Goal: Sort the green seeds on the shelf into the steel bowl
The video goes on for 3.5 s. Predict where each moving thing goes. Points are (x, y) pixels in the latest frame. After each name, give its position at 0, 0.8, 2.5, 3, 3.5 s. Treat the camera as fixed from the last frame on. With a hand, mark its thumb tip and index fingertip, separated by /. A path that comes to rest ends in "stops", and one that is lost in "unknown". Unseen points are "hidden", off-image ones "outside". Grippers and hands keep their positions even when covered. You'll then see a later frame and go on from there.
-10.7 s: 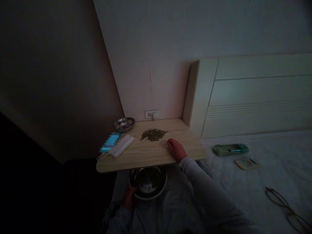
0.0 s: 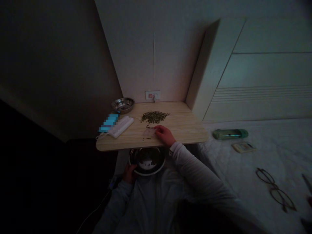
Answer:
clear plastic scraper: (150, 133) (150, 127) (148, 135) (146, 137) (146, 141)
right hand: (156, 133)/(154, 129) (156, 129)/(153, 126) (155, 136)/(152, 132) (154, 137)/(151, 134) (153, 140)/(150, 137)

